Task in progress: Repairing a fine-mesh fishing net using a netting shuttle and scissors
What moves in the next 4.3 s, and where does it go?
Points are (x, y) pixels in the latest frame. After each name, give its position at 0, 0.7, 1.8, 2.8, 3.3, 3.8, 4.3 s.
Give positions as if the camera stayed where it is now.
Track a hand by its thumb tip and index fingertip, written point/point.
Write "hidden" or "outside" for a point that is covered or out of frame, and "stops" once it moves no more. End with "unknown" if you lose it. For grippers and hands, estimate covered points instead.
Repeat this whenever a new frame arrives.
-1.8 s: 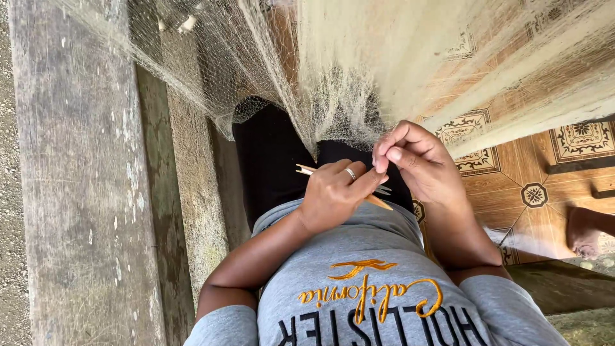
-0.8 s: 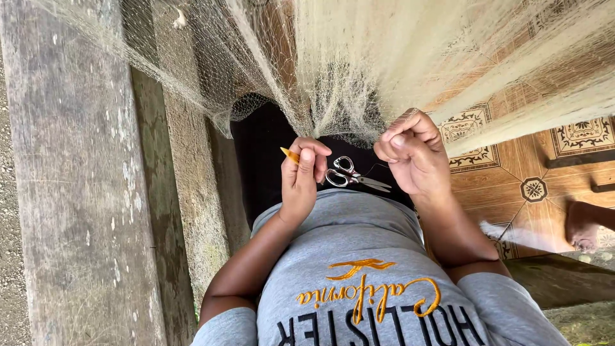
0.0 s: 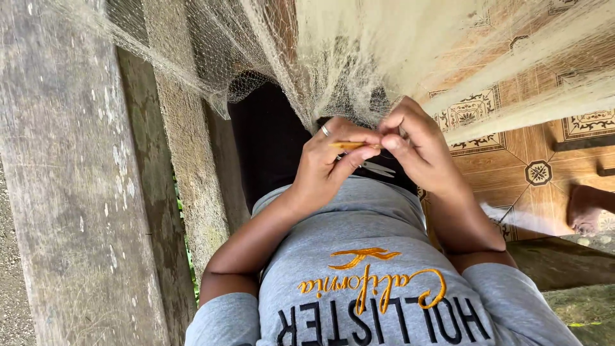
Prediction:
orange netting shuttle: (346, 146) (409, 146) (431, 149) (425, 162) (425, 162) (427, 164) (444, 152)
metal scissors: (367, 165) (351, 156) (364, 168) (377, 145) (376, 147) (377, 149) (363, 155)
pale fine-mesh fishing net: (384, 53) (400, 30) (406, 38) (415, 39) (417, 32) (420, 31) (423, 29)
left hand: (373, 152)/(379, 136) (335, 147)/(343, 143) (363, 186)/(362, 155) (361, 165)/(368, 137) (360, 167)/(369, 141) (359, 168)/(369, 143) (347, 171)/(357, 144)
right hand: (388, 134)/(382, 132) (411, 116)/(401, 107) (420, 120)/(416, 113) (415, 130)/(413, 124) (415, 131)/(416, 123) (415, 133)/(415, 126) (435, 121)/(426, 114)

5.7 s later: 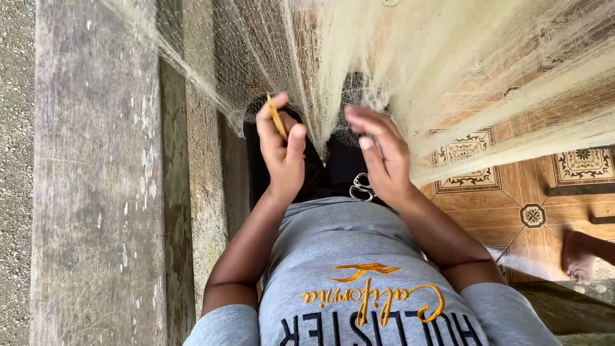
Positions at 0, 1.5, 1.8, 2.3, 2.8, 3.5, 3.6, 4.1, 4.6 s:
orange netting shuttle: (278, 119) (245, 95) (233, 102) (360, 136) (366, 151) (316, 109) (349, 127) (382, 163) (361, 141)
pale fine-mesh fishing net: (399, 62) (410, 64) (410, 64) (393, 62) (407, 62) (410, 67) (410, 67) (422, 66) (419, 60)
left hand: (297, 124)/(281, 100) (262, 87)/(260, 94) (249, 94)/(247, 99) (372, 142)/(368, 130) (374, 156)/(373, 135) (330, 113)/(325, 87) (359, 134)/(361, 112) (384, 166)/(395, 141) (361, 148)/(359, 113)
right hand: (365, 137)/(349, 115) (455, 88)/(445, 91) (408, 86)/(415, 88) (418, 127)/(395, 94) (442, 84)/(447, 77) (444, 92)/(445, 87) (448, 122)/(445, 70) (393, 116)/(396, 104) (424, 102)/(433, 71)

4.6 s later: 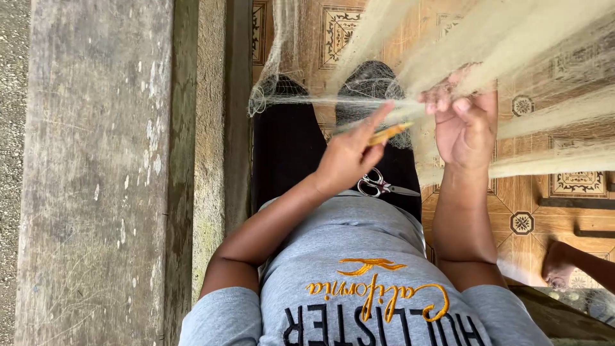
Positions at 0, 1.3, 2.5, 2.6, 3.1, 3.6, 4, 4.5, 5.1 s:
orange netting shuttle: (382, 136) (283, 41) (253, 62) (258, 61) (339, 82) (285, 81) (297, 95) (262, 112) (275, 107)
pale fine-mesh fishing net: (456, 58) (456, 73) (445, 63) (445, 61) (454, 72) (457, 71) (452, 73) (445, 72) (420, 66)
left hand: (380, 144)/(386, 107) (301, 49)/(304, 52) (274, 53)/(269, 55) (279, 54)/(281, 50) (359, 90)/(355, 97) (307, 77)/(311, 82) (315, 84)/(318, 86) (280, 102)/(285, 109) (286, 95)/(297, 99)
right hand: (455, 103)/(469, 71) (446, 90)/(453, 67) (432, 76)/(443, 49) (435, 78)/(437, 83) (525, 44)/(591, 53) (453, 91)/(481, 92) (480, 104)/(422, 115) (395, 96)/(378, 82) (414, 107)/(419, 111)

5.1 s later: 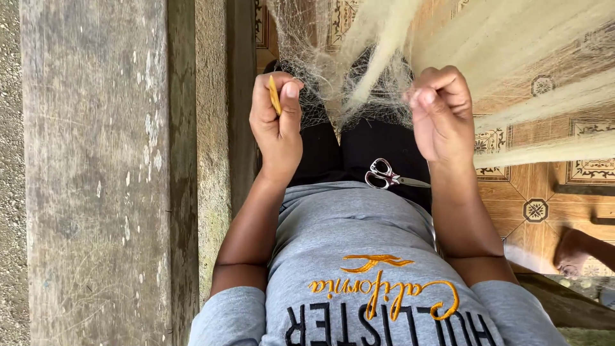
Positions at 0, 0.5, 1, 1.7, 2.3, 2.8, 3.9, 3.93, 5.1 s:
orange netting shuttle: (275, 97) (251, 102) (237, 105) (258, 79) (273, 55) (277, 57) (283, 68) (282, 68) (245, 115)
pale fine-mesh fishing net: (432, 48) (433, 50) (426, 48) (455, 55) (469, 51) (484, 47) (483, 42) (481, 41) (439, 40)
left hand: (286, 84)/(298, 88) (264, 88)/(271, 92) (250, 93)/(257, 98) (272, 69)/(279, 73) (289, 46)/(291, 54) (294, 48)/(297, 56) (303, 71)/(307, 80) (303, 71)/(306, 80) (263, 83)/(275, 81)
right hand: (425, 93)/(430, 97) (387, 105)/(383, 83) (367, 80)/(373, 79) (447, 62)/(468, 49) (510, 32)/(504, 29) (452, 54)/(464, 51) (444, 76)/(452, 70) (445, 76)/(454, 61) (381, 143)/(397, 135)

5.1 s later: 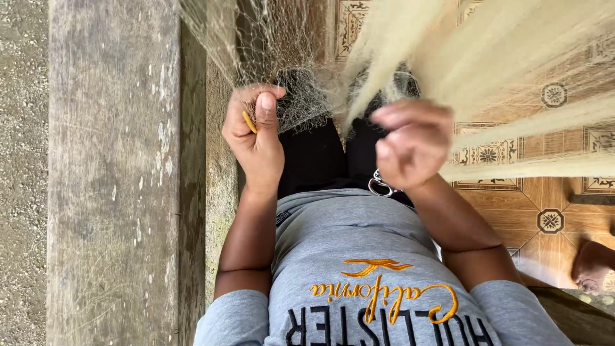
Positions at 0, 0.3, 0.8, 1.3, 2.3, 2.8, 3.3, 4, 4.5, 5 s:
orange netting shuttle: (250, 123) (254, 134) (300, 93) (303, 98) (298, 77) (338, 169) (340, 171) (317, 171) (276, 117) (289, 56)
pale fine-mesh fishing net: (432, 53) (427, 50) (467, 53) (473, 61) (458, 48) (454, 48) (449, 52) (454, 55) (449, 47) (445, 50)
left hand: (267, 94)/(279, 92) (269, 105)/(283, 104) (318, 76)/(327, 78) (322, 79)/(333, 82) (346, 94)/(307, 49) (369, 154)/(362, 143) (359, 153)/(355, 151) (344, 159)/(338, 155) (317, 109)/(286, 83) (328, 66)/(318, 67)
right hand: (379, 150)/(396, 143) (324, 112)/(324, 115) (404, 93)/(407, 67) (393, 72)/(398, 53) (394, 116)/(393, 109) (372, 136)/(381, 134) (384, 133)/(377, 134) (348, 160)/(343, 133) (428, 120)/(430, 108) (343, 70)/(402, 1)

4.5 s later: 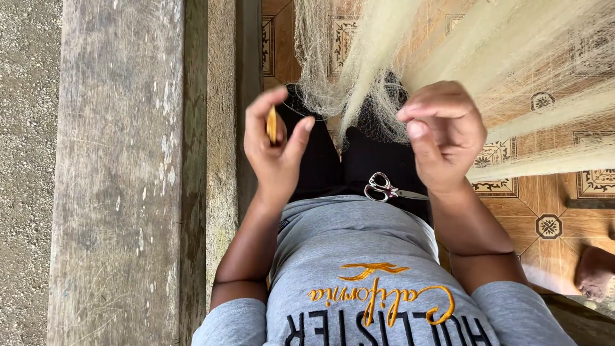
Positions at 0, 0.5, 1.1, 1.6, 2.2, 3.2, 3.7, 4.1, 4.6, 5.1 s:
orange netting shuttle: (272, 126) (283, 70) (283, 80) (308, 98) (348, 125) (291, 126) (317, 131) (310, 118) (264, 79) (270, 139)
pale fine-mesh fishing net: (428, 58) (426, 61) (423, 61) (424, 68) (411, 65) (379, 56) (387, 49) (410, 46) (436, 68) (440, 68)
left hand: (310, 118)/(281, 95) (320, 78)/(310, 80) (310, 73)/(303, 80) (345, 101)/(330, 84) (382, 133)/(357, 115) (313, 129)/(318, 131) (336, 130)/(322, 104) (327, 115)/(314, 90) (278, 65)/(274, 73) (282, 129)/(278, 124)
right hand: (413, 125)/(414, 114) (334, 82)/(385, 19) (452, 59)/(448, 63) (406, 106)/(425, 123) (400, 116)/(406, 111) (339, 116)/(320, 104) (383, 112)/(418, 72) (410, 83)/(415, 58) (487, 57)/(515, 44) (396, 114)/(424, 131)

